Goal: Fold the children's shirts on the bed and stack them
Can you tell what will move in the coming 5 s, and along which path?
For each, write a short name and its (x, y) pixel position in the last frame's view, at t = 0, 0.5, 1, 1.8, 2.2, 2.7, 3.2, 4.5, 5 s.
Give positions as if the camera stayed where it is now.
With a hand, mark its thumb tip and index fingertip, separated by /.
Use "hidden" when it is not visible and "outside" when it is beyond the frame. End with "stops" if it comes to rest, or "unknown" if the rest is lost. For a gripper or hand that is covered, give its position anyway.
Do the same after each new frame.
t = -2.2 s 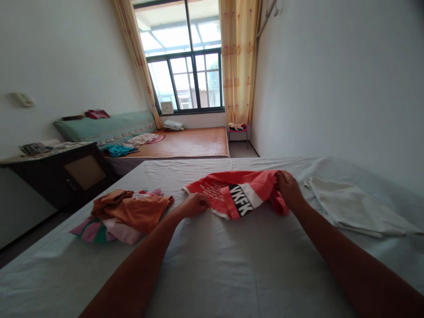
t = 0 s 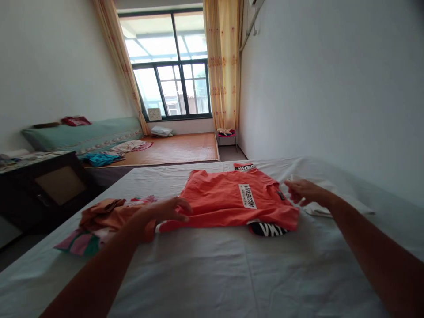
red T-shirt with white lettering: (232, 200) (228, 199) (228, 206) (228, 201) (231, 192) (231, 191) (234, 198) stops
left hand: (187, 221)/(191, 216) (184, 228)/(196, 223) (167, 234)/(181, 232) (178, 202)/(183, 198) (183, 188)/(178, 184) (187, 196)/(187, 188) (187, 199)/(187, 192) (200, 206)/(202, 196) (211, 199)/(212, 192)
right hand: (282, 184)/(289, 194) (280, 219)/(270, 199) (307, 241)/(293, 228) (280, 190)/(278, 197) (272, 181)/(273, 187) (285, 196)/(278, 188) (285, 198)/(282, 193) (262, 208)/(256, 197) (251, 201)/(248, 192)

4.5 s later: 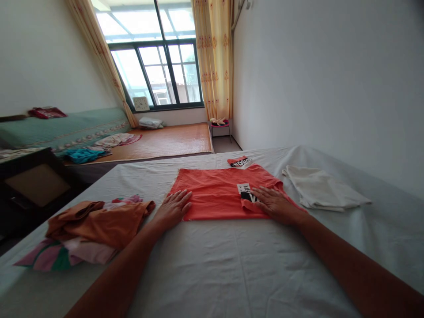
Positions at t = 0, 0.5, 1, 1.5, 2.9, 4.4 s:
left hand: (190, 205)/(192, 194) (201, 197)/(203, 189) (200, 183)/(199, 176) (188, 178)/(184, 173) (177, 174)/(182, 174) (174, 194)/(178, 195)
right hand: (257, 204)/(250, 192) (245, 197)/(241, 187) (249, 178)/(246, 171) (252, 174)/(254, 167) (256, 165)/(253, 162) (259, 179)/(254, 180)

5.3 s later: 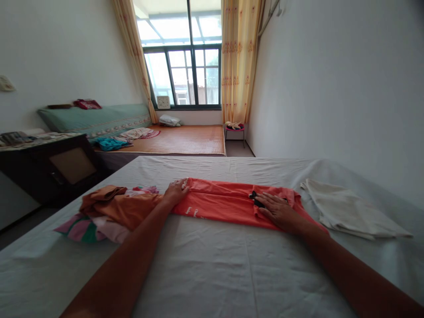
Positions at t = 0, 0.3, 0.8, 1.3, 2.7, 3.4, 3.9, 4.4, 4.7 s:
red T-shirt with white lettering: (235, 203) (235, 203) (235, 202) (232, 202) (253, 205) (254, 205) (248, 205) (241, 202) (237, 199)
left hand: (188, 187)/(187, 180) (189, 190)/(181, 192) (185, 182)/(185, 173) (181, 181)/(185, 173) (234, 191)/(235, 190) (236, 200)/(238, 191) (214, 193)/(206, 192) unknown
right hand: (260, 210)/(254, 197) (260, 210)/(254, 198) (261, 210)/(254, 198) (279, 190)/(271, 184) (284, 194)/(275, 191) (286, 195)/(277, 191) (291, 193)/(282, 188) stops

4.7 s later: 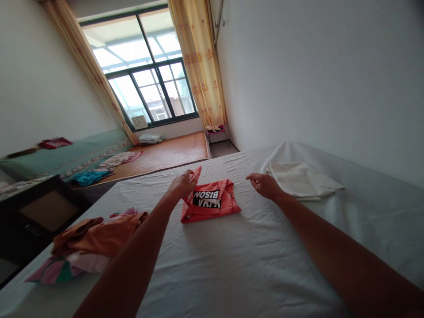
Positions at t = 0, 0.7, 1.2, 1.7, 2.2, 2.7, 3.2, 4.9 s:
red T-shirt with white lettering: (209, 200) (216, 199) (213, 201) (213, 201) (216, 201) (212, 201) (222, 187) (298, 181)
left hand: (195, 182)/(193, 175) (210, 181)/(214, 176) (204, 193)/(206, 188) (203, 196)/(205, 189) (202, 196)/(204, 190) (201, 196)/(204, 191) (198, 195)/(202, 191) unknown
right hand: (252, 181)/(246, 179) (242, 182)/(236, 178) (217, 216)/(214, 203) (206, 196)/(206, 191) (218, 192)/(222, 186) (211, 197)/(215, 200) (223, 184)/(224, 179) (206, 219)/(197, 218)

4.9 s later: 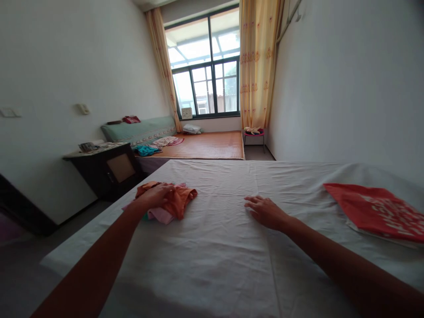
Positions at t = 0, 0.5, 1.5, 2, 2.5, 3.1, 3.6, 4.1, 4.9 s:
orange T-shirt with cartoon print: hidden (184, 182) (261, 188) (241, 187) (255, 193) (248, 186) (251, 191) (260, 182) (273, 152)
right hand: (254, 211)/(244, 208) (264, 202)/(257, 201) unknown

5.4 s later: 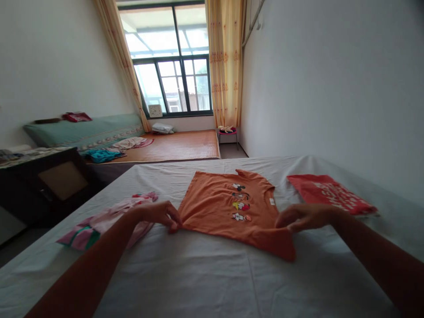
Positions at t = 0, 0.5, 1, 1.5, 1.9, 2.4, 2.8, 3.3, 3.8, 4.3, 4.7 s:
orange T-shirt with cartoon print: (232, 208) (231, 210) (226, 204) (229, 202) (227, 202) (227, 188) (227, 189) (229, 196) (229, 195) stops
left hand: (172, 221)/(174, 215) (196, 184)/(199, 178) (194, 171)/(198, 169) (185, 227)/(195, 218) (176, 225)/(179, 225) (188, 181)/(185, 180) (192, 189)/(194, 186) (192, 199)/(194, 198) (190, 197)/(193, 194) (238, 197)/(237, 194) (243, 190)/(243, 190)
right hand: (287, 226)/(283, 228) (259, 176)/(261, 172) (249, 163)/(246, 160) (267, 207)/(259, 204) (279, 230)/(270, 227) (261, 178)/(261, 183) (264, 196)/(262, 194) (267, 187)/(265, 186) (262, 184)/(259, 181) (263, 191)/(260, 184) (262, 188)/(262, 183)

